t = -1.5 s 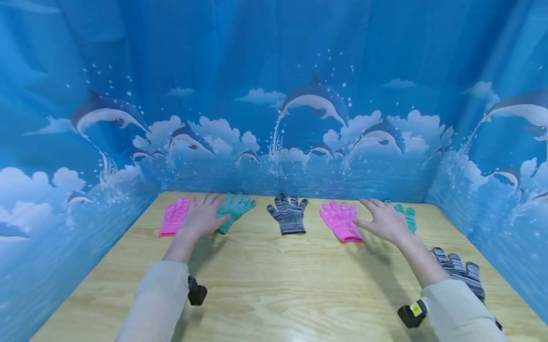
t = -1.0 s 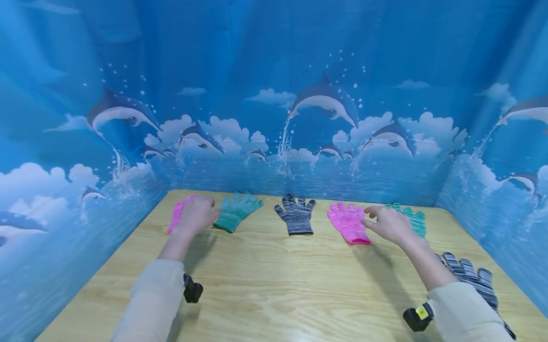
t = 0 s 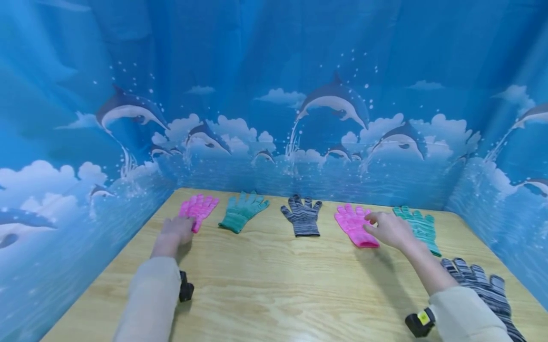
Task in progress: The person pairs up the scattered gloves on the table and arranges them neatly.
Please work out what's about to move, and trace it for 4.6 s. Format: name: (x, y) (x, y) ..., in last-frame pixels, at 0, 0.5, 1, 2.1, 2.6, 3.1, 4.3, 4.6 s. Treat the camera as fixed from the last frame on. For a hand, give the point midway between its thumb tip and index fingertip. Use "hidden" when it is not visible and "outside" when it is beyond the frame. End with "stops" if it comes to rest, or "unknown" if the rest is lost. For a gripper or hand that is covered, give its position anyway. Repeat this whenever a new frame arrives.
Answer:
pink knit glove: (196, 212) (197, 213) (196, 220) (196, 221) (199, 225) (204, 227) (218, 234) (217, 235)
pink knit glove: (356, 226) (356, 226) (356, 226) (356, 226) (356, 226) (356, 225) (362, 233) (363, 235)
left hand: (192, 229) (190, 235) (186, 237) (184, 215) (186, 218) (187, 217) (203, 224) (204, 224)
right hand: (363, 225) (363, 226) (363, 225) (359, 223) (364, 228) (360, 239) (369, 247) (371, 246)

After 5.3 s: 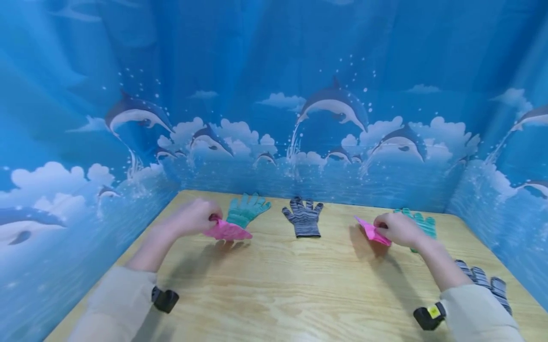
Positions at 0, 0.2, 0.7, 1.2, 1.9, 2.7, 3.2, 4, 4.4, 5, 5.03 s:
pink knit glove: (228, 232) (228, 235) (234, 250) (241, 257) (238, 265) (237, 265) (236, 265) (231, 280) (231, 283) (230, 289) (230, 289)
pink knit glove: (373, 233) (371, 229) (360, 228) (352, 229) (344, 233) (310, 237) (279, 238) (234, 252) (233, 255) stops
left hand: (215, 225) (216, 228) (215, 249) (219, 267) (230, 291) (227, 298) (222, 295) stops
right hand: (374, 231) (373, 228) (363, 228) (356, 229) (347, 232) (316, 238) (284, 238) (242, 252) (237, 261) (230, 268) (230, 268)

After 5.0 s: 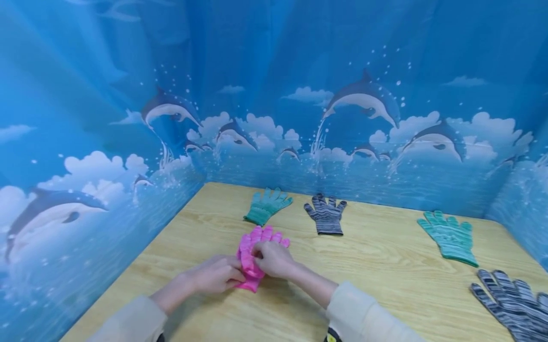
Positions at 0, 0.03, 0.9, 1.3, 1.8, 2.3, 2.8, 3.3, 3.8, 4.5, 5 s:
pink knit glove: (251, 280) (251, 280) hidden hidden hidden hidden hidden (261, 255) stops
left hand: (242, 285) (242, 285) (239, 270) (245, 272) (240, 281) (242, 281) (243, 274) (245, 239) stops
right hand: (252, 260) (252, 260) (245, 269) (250, 271) (250, 274) (251, 286) (252, 283) (262, 265) (259, 269) stops

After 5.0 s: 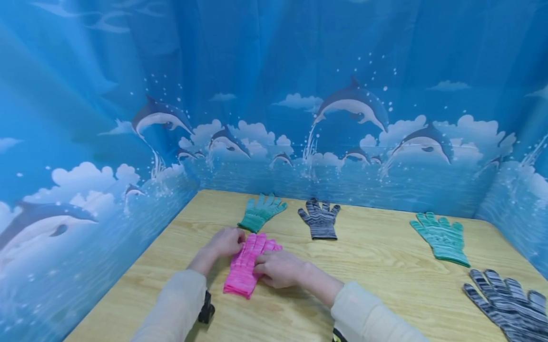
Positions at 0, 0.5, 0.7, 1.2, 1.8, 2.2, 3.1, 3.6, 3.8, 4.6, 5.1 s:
left hand: (242, 245) (236, 247) (235, 248) (246, 240) (243, 245) (242, 246) (242, 246) (242, 245) (248, 239) (263, 236) (259, 232)
right hand: (255, 279) (256, 279) (255, 278) (256, 278) (256, 278) (256, 279) (257, 282) (256, 282) (259, 279) (266, 272) (266, 273)

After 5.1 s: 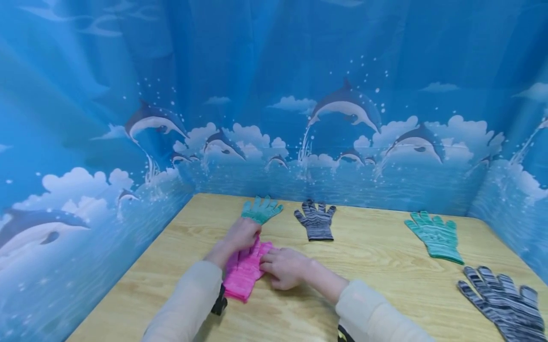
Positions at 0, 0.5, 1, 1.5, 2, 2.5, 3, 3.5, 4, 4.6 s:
left hand: (255, 235) (255, 236) (247, 248) (243, 253) stops
right hand: (263, 275) (263, 275) (257, 259) (256, 260) (256, 259) (254, 253) (254, 252) (250, 250) (251, 255) (253, 255)

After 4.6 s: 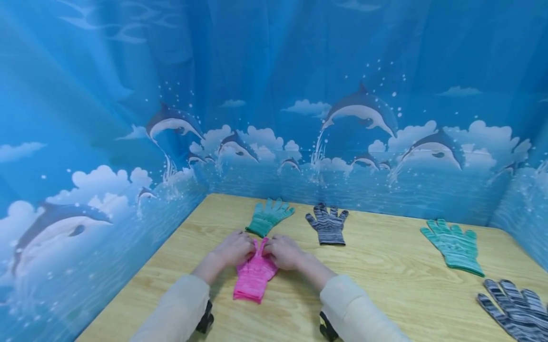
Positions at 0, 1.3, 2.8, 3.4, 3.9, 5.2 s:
left hand: (251, 256) (265, 255) (263, 256) (263, 255) (263, 255) (272, 257)
right hand: (264, 256) (277, 257) (271, 249) (271, 254) (272, 253) (285, 260)

